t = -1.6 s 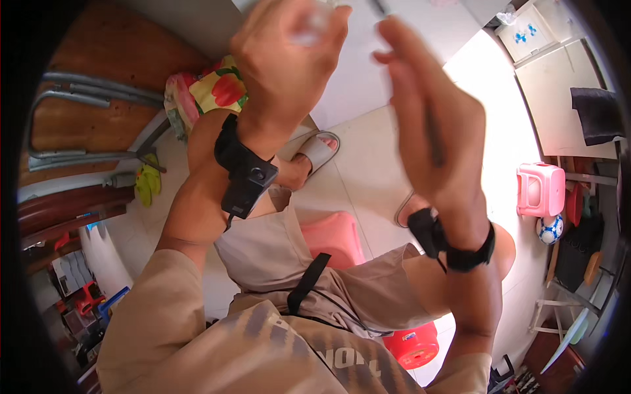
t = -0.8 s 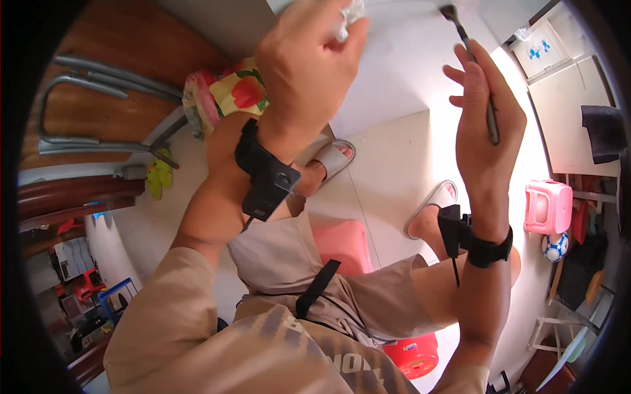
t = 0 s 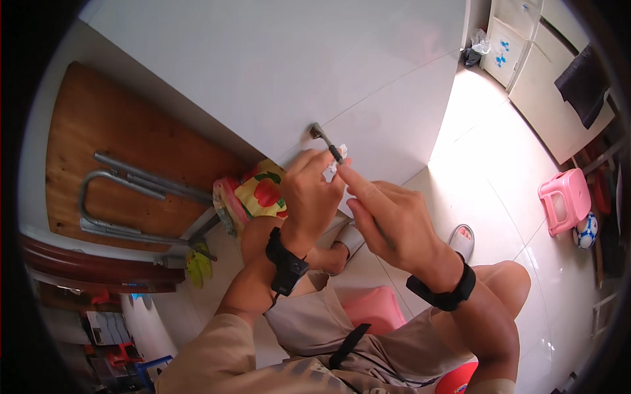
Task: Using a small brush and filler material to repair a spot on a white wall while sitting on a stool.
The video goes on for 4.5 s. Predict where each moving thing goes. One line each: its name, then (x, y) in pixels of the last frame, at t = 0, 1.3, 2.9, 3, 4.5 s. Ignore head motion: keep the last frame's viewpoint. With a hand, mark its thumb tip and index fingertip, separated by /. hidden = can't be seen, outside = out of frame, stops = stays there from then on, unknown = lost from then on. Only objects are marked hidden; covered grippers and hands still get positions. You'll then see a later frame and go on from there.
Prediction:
long-handled metal scraper tool: (350, 179) (375, 153) (355, 159) (348, 170) (369, 175)
crumpled white tissue: (334, 164) (280, 148) (272, 154) (274, 153) (287, 150)
left hand: (345, 161)/(339, 152) (289, 142)/(282, 141) (281, 145)/(273, 145) (283, 145)/(275, 145) (297, 146)/(292, 145)
right hand: (369, 197)/(354, 165) (373, 197)/(361, 153) (349, 201)/(335, 165) (343, 210)/(328, 178) (351, 224)/(351, 180)

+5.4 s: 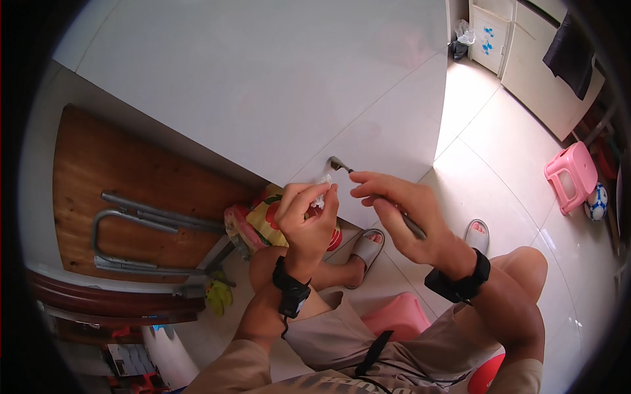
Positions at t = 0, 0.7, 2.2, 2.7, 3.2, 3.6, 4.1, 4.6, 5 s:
long-handled metal scraper tool: (376, 193) (365, 203) (374, 225) (390, 187) (402, 175) (399, 180) (410, 170) (431, 152) (398, 195)
crumpled white tissue: (321, 190) (309, 194) (316, 178) (322, 194) (338, 190) (349, 192) (365, 180) (382, 160) (396, 155)
left hand: (333, 188)/(327, 186) (321, 187)/(314, 188) (324, 180)/(315, 179) (334, 180)/(328, 179) (348, 180)/(344, 181) (360, 182)/(354, 179) (375, 170)/(374, 170) (382, 152)/(384, 156) (401, 137)/(403, 140)
right hand: (379, 204)/(365, 191) (377, 213)/(354, 207) (371, 230)/(350, 220) (397, 191)/(380, 184) (405, 173)/(384, 173) (399, 178)/(378, 176) (410, 167)/(390, 165) (437, 143)/(413, 136) (388, 203)/(377, 180)

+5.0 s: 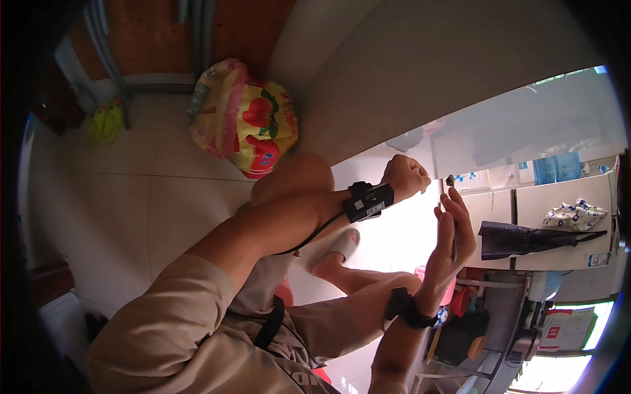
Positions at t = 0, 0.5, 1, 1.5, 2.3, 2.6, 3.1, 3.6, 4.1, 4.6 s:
long-handled metal scraper tool: (454, 217) (383, 259) (363, 260) (359, 261) (365, 262) (392, 272) (391, 258) (381, 254) (372, 254) (355, 256)
crumpled white tissue: (418, 185) (423, 190) (426, 195) (428, 198) (422, 200) (422, 196) (431, 187) (420, 190) (412, 189) (418, 178)
left hand: (428, 180)/(423, 181) (434, 192)/(433, 192) (435, 190)/(430, 189) (439, 194)/(434, 194) (431, 197)/(426, 196) (430, 195)/(424, 192) (442, 200)/(434, 194) (427, 200)/(426, 195) (415, 190)/(416, 189) (422, 182)/(421, 180)
right hand: (446, 215)/(445, 200) (344, 240)/(360, 249) (339, 237)/(350, 238) (337, 239)/(345, 242) (345, 241)/(352, 248) (381, 259)/(381, 251) (375, 245)/(385, 241) (343, 235)/(377, 236) (329, 234)/(368, 238) (316, 238)/(344, 242)

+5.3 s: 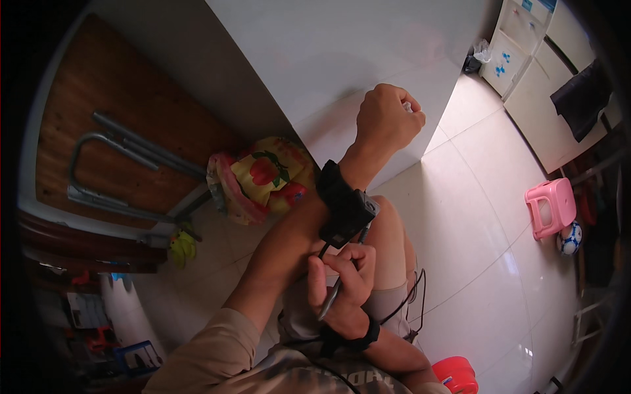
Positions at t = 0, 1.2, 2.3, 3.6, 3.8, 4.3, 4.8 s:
long-handled metal scraper tool: (345, 264) (345, 257) (353, 258) (369, 264) (392, 258) (388, 250) (382, 254)
crumpled white tissue: (407, 107) (408, 118) (419, 97) (421, 120) (415, 114) (361, 102) (311, 130)
left hand: (418, 117)/(411, 115) (430, 122)/(420, 122) (417, 83)/(415, 90) (422, 105)/(418, 111) (415, 101)/(414, 106) (363, 103)/(364, 99) (306, 139)/(300, 149)
right hand: (313, 259)/(323, 258) (302, 265)/(317, 259) (308, 262)/(326, 262) (317, 261)/(335, 274) (354, 262)/(370, 262) (382, 253)/(376, 245) (373, 253)/(369, 252)

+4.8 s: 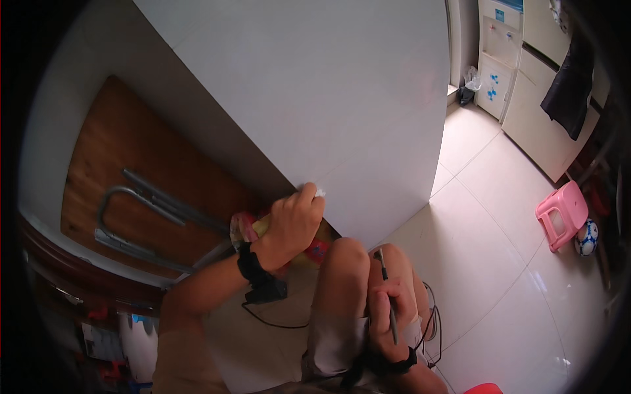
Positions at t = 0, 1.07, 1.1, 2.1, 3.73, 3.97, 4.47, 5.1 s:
long-handled metal scraper tool: (388, 294) (383, 279) (380, 277) (404, 227) (406, 231) stops
crumpled white tissue: (318, 193) (286, 256) (285, 260) (354, 325) (352, 330) (346, 324) (350, 321) (352, 320)
left hand: (315, 201)/(311, 210) (289, 255)/(286, 253) (289, 258)/(286, 256) (361, 333)/(351, 326) (361, 340)/(354, 335) (356, 332)/(345, 327) (358, 330)/(348, 323) (357, 328)/(349, 321)
right hand: (380, 294)/(376, 293) (378, 280)/(370, 267) (375, 276)/(368, 263) (421, 217)/(406, 211) (425, 220)/(406, 214) (428, 220)/(409, 213) unknown

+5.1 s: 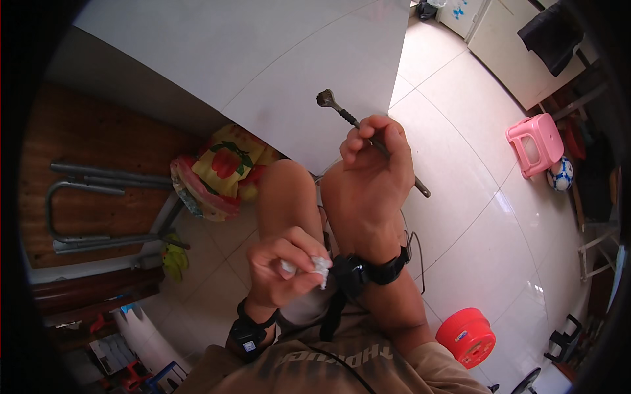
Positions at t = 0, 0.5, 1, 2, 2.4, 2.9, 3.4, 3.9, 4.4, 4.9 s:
long-handled metal scraper tool: (373, 140) (371, 143) (371, 142) (363, 135) (366, 131) (368, 133) (363, 130) (334, 99) (329, 108) (328, 113)
crumpled white tissue: (314, 268) (319, 271) (306, 266) (313, 282) (337, 302) (344, 297) (346, 298) (327, 269) (353, 282) (343, 299)
left hand: (322, 276)/(309, 269) (327, 282)/(314, 272) (308, 278)/(295, 266) (319, 289)/(307, 281) (341, 317)/(335, 307) (348, 310)/(344, 302) (350, 310)/(348, 301) (335, 281)/(333, 270) (359, 294)/(359, 281) (344, 315)/(354, 297)
right hand: (397, 126)/(373, 121) (394, 129)/(370, 124) (394, 129)/(371, 123) (380, 124)/(352, 106) (386, 117)/(358, 104) (385, 118)/(359, 108) (380, 119)/(354, 106) (333, 92)/(312, 76) (328, 98)/(309, 86) (328, 98)/(302, 83)

